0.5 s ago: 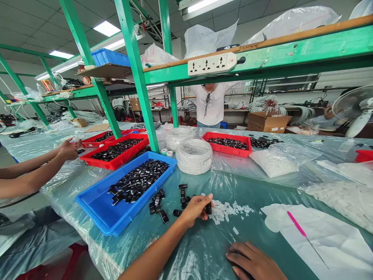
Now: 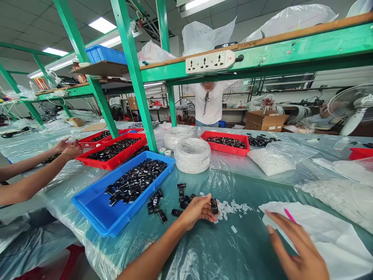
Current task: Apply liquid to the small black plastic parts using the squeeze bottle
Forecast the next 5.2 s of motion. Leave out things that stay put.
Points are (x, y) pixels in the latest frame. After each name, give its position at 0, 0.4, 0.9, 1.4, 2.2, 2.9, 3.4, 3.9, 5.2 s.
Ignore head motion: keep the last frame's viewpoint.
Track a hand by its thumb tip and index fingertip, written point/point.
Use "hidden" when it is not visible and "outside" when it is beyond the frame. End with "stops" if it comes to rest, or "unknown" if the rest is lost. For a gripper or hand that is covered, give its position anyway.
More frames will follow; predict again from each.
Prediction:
translucent squeeze bottle: (270, 219) (270, 219) (270, 218) (267, 222) (258, 234) (258, 236) (258, 239) (258, 235) (258, 235)
small black plastic part: (214, 206) (211, 207) (219, 219) (224, 222) (224, 227) stops
left hand: (211, 193)/(220, 208) (222, 213)/(224, 208) (231, 227)/(232, 219) (235, 234)/(233, 223) (239, 240)/(238, 230) (237, 240)/(235, 230) (236, 240)/(237, 229) (234, 233)/(236, 229) (236, 236)/(236, 227)

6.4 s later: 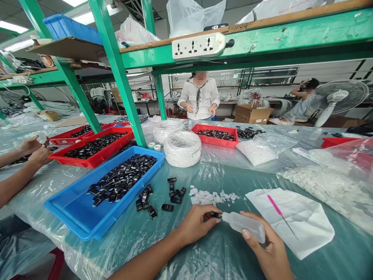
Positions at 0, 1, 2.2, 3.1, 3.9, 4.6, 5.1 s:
translucent squeeze bottle: (245, 225) (247, 221) (245, 226) (263, 203) stops
small black plastic part: (212, 215) (212, 214) (214, 217) (213, 204) (213, 206) (223, 221) (225, 221)
small white plastic insert: hidden hidden hidden (222, 218) (222, 218) (236, 219) (236, 214)
left hand: (221, 219)/(225, 215) (223, 224)/(222, 216) (220, 223)/(224, 217) (219, 209)/(219, 208) (208, 195)/(220, 206) (227, 225)/(232, 229) (228, 226)/(232, 229)
right hand: (244, 229)/(242, 215) (250, 221)/(243, 213) (245, 227)/(241, 216) (255, 208)/(257, 201) (227, 232)/(216, 222) (239, 221)/(234, 217) (240, 219)/(234, 211)

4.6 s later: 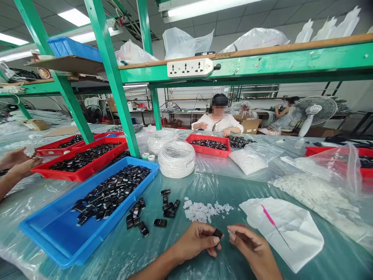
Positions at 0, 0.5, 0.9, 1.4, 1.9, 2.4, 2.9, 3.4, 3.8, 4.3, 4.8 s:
small black plastic part: (217, 234) (219, 235) (220, 236) (219, 234) (220, 233) (216, 227) (210, 224) (209, 224) (208, 222) (209, 228) (212, 228)
small white plastic insert: (230, 232) (229, 227) (223, 231) (222, 229) hidden hidden hidden hidden hidden hidden hidden
left hand: (220, 239)/(226, 243) (222, 240)/(227, 243) (224, 241)/(228, 248) (225, 240)/(225, 249) (225, 235)/(228, 253) (220, 231)/(224, 233) (216, 229)/(215, 224) (215, 229)/(214, 219) (214, 227)/(215, 217) (217, 232)/(221, 232) (216, 232)/(220, 229)
right hand: (233, 234)/(228, 230) (233, 231)/(228, 224) (229, 238)/(222, 229) (226, 235)/(220, 228) (226, 239)/(219, 229) (226, 237)/(220, 222) (232, 226)/(224, 212) (231, 215)/(223, 211) (225, 218)/(222, 218) (225, 221)/(221, 219) (222, 224)/(217, 220)

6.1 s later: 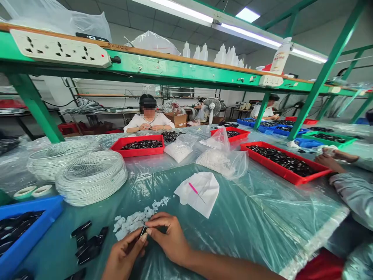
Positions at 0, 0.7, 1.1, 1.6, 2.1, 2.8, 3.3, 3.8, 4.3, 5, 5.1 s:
small black plastic part: (143, 231) (133, 233) (66, 223) hidden hidden hidden hidden hidden hidden hidden hidden
small black plastic part: (82, 229) (82, 229) (82, 229) (82, 229) (82, 229) (82, 234) (94, 218) (121, 217) (104, 229) hidden hidden
left hand: (147, 235)/(149, 228) (129, 228)/(141, 227) (67, 218)/(75, 217) (24, 245)/(34, 230) outside/(37, 264) (86, 234)/(87, 228) (99, 209)/(100, 208) (111, 210)/(123, 204) (114, 225)/(112, 225) (63, 255)/(67, 248) (71, 243)/(74, 235)
right hand: (148, 229)/(144, 224) (159, 215)/(157, 207) (160, 220)/(158, 214) (159, 222)/(156, 219) (159, 222)/(156, 217) (157, 223)/(155, 219) (161, 217)/(158, 211) (174, 209)/(172, 201) (167, 231)/(163, 224) stops

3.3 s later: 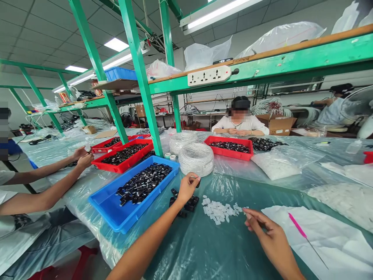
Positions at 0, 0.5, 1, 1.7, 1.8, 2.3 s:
small black plastic part: (195, 182) (214, 192) (200, 193) hidden hidden hidden
small black plastic part: hidden hidden hidden hidden (183, 185) (205, 185)
left hand: (200, 178)/(199, 178) (212, 184)/(217, 184) (207, 195)/(205, 194) (181, 192)/(182, 190) (184, 189)/(185, 185) (207, 189)/(206, 183)
right hand: (248, 217)/(243, 210) (268, 221)/(263, 212) (253, 236)/(247, 225) (252, 237)/(245, 227) stops

